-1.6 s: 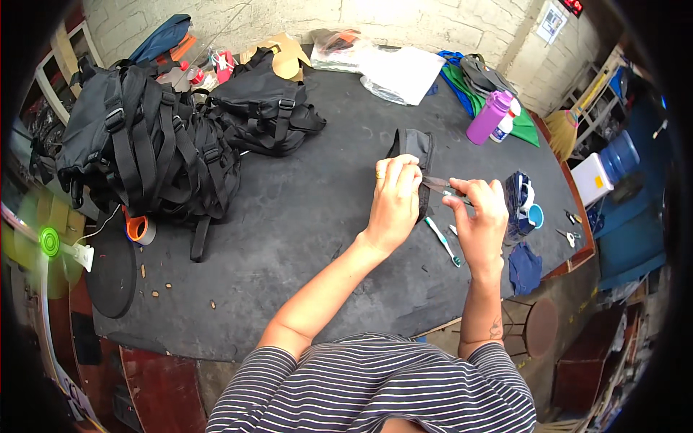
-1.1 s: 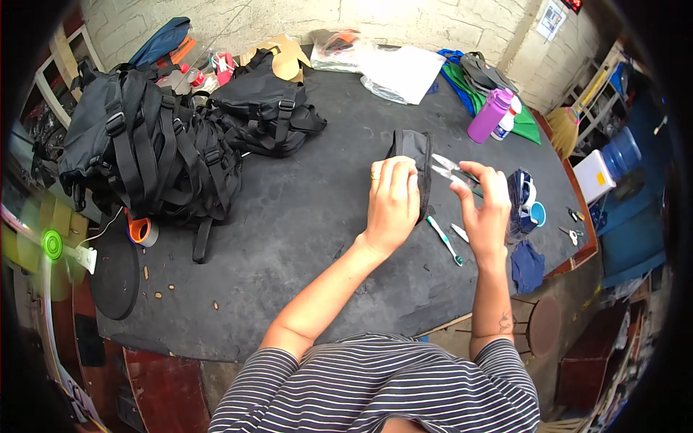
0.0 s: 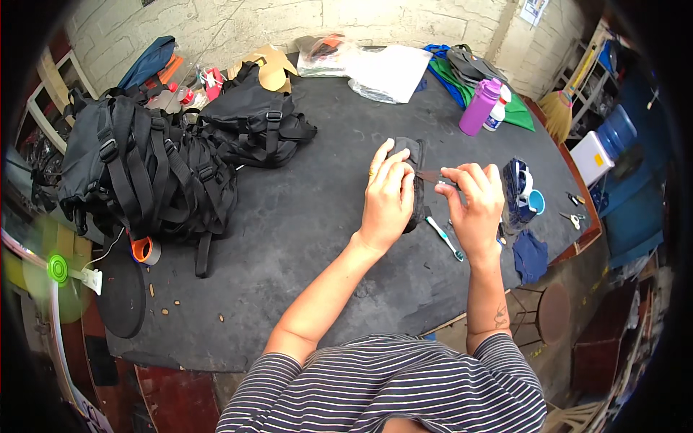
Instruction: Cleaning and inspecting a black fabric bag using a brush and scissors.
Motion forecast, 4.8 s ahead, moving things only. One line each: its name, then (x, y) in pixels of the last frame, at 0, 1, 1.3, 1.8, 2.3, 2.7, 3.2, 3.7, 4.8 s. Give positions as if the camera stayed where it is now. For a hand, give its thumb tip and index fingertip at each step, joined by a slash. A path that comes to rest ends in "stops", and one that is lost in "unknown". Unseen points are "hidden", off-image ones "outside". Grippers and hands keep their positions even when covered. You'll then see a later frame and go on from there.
black fabric waist pouch: (409, 182) (410, 186) (410, 186) (384, 230) (401, 208) (393, 198) (393, 208) (394, 245) (389, 178)
green-handled thread snips: (440, 180) (450, 174) (452, 175) (430, 204) (431, 208) (432, 212) (427, 209) (421, 205) (441, 186)
left hand: (407, 174)/(408, 173) (387, 180)/(385, 174) (381, 174)/(384, 167) (379, 197)/(367, 207) (376, 249)/(373, 246) (385, 196)/(372, 199) (380, 221)/(371, 226) (378, 208)/(365, 206) (360, 153)/(356, 162)
right hand: (443, 186)/(450, 173) (429, 185)/(433, 171) (432, 188)/(434, 171) (425, 197)/(413, 214) (462, 178)/(439, 175) (419, 237)/(407, 204) (467, 196)/(440, 196) (404, 231)/(393, 191) (414, 195)/(419, 163)

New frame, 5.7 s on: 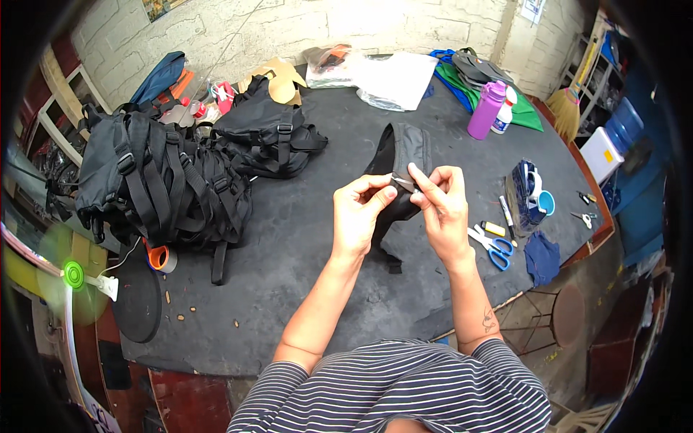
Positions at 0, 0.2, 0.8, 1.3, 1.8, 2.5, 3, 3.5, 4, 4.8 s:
black fabric waist pouch: (401, 179) (401, 179) (368, 210) (371, 244) (378, 249) (384, 269) (386, 276) (385, 281) (382, 276) (384, 273)
green-handled thread snips: (410, 187) (410, 188) (480, 253) (430, 265) (430, 265) (379, 214) (382, 212) (396, 237) (393, 241) (420, 232)
left hand: (395, 189)/(393, 176) (396, 190)/(395, 178) (395, 265)/(410, 257) (327, 237)/(319, 224) (352, 218)/(360, 213) (358, 221)/(359, 219) (374, 238)/(376, 232) (370, 219)/(372, 223) (367, 213)/(368, 216) (349, 252)/(346, 257)
right hand: (413, 199)/(413, 168) (416, 198)/(413, 172) (469, 243)/(461, 244) (415, 267)/(420, 256) (416, 275)/(423, 268) (381, 221)/(383, 206) (384, 227)/(389, 214) (398, 247)/(402, 234) (396, 249)/(399, 238) (414, 242)/(417, 230)

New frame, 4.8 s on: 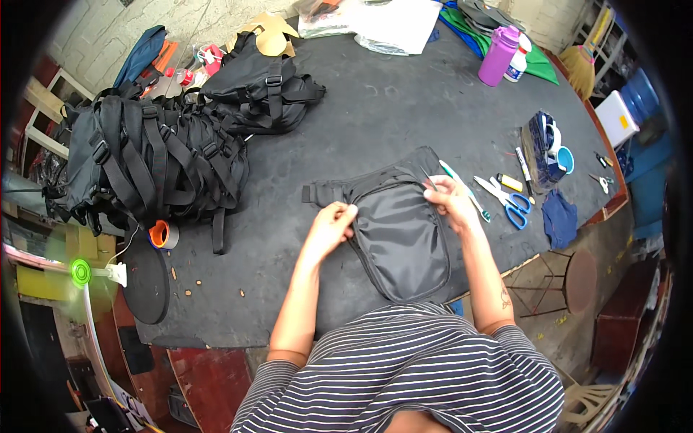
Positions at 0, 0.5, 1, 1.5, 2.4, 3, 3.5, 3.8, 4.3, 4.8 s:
black fabric waist pouch: (394, 229) (395, 177) (383, 221) (380, 235) (374, 237) (372, 234) (396, 158) (404, 164) (408, 160) (401, 153)
green-handled thread snips: (432, 184) (471, 151) (439, 171) (416, 184) (415, 194) (449, 172) (483, 149) (493, 146) (488, 136) (489, 130)
left hand: (354, 208)/(352, 213) (348, 167)/(334, 155) (359, 166)/(352, 150) (404, 201)/(402, 196) (395, 199)/(392, 197) (316, 187)/(315, 204) (338, 173)/(310, 139) (361, 166)/(284, 140) (365, 134)/(371, 128) (342, 117)/(280, 86)
right hand: (426, 195)/(428, 182) (443, 158)/(451, 141) (418, 165)/(421, 168) (412, 189)/(417, 196) (421, 201)/(418, 189) (432, 198)/(441, 197) (481, 144)/(472, 131) (483, 132)/(470, 147) (479, 122)/(474, 145) (484, 118)/(477, 143)

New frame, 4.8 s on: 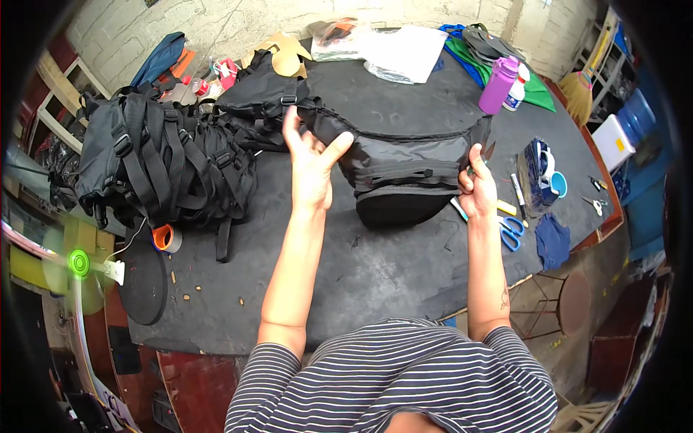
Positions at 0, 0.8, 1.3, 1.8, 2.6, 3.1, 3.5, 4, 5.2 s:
black fabric waist pouch: (403, 175) (393, 172) (400, 163) (414, 148) (406, 181) (407, 189) (399, 188) stops
green-handled thread snips: (484, 156) (425, 126) (419, 113) (437, 109) (448, 121) (428, 134) (420, 164) (424, 161) (423, 159)
left hand: (352, 140)/(297, 107) (365, 114)/(363, 112) (316, 101)/(320, 102) (419, 180)/(413, 165) (380, 154)/(380, 164) (405, 171)/(401, 162) (387, 151)/(390, 157) (383, 157)/(387, 145) (388, 160)/(387, 162)
right hand: (479, 145)/(472, 168) (409, 134)/(420, 117) (403, 129)/(418, 110) (417, 118)/(430, 105) (423, 123)/(444, 105) (416, 145)/(430, 129) (419, 171)/(427, 159) (417, 163)/(422, 155) (424, 163)/(422, 154)

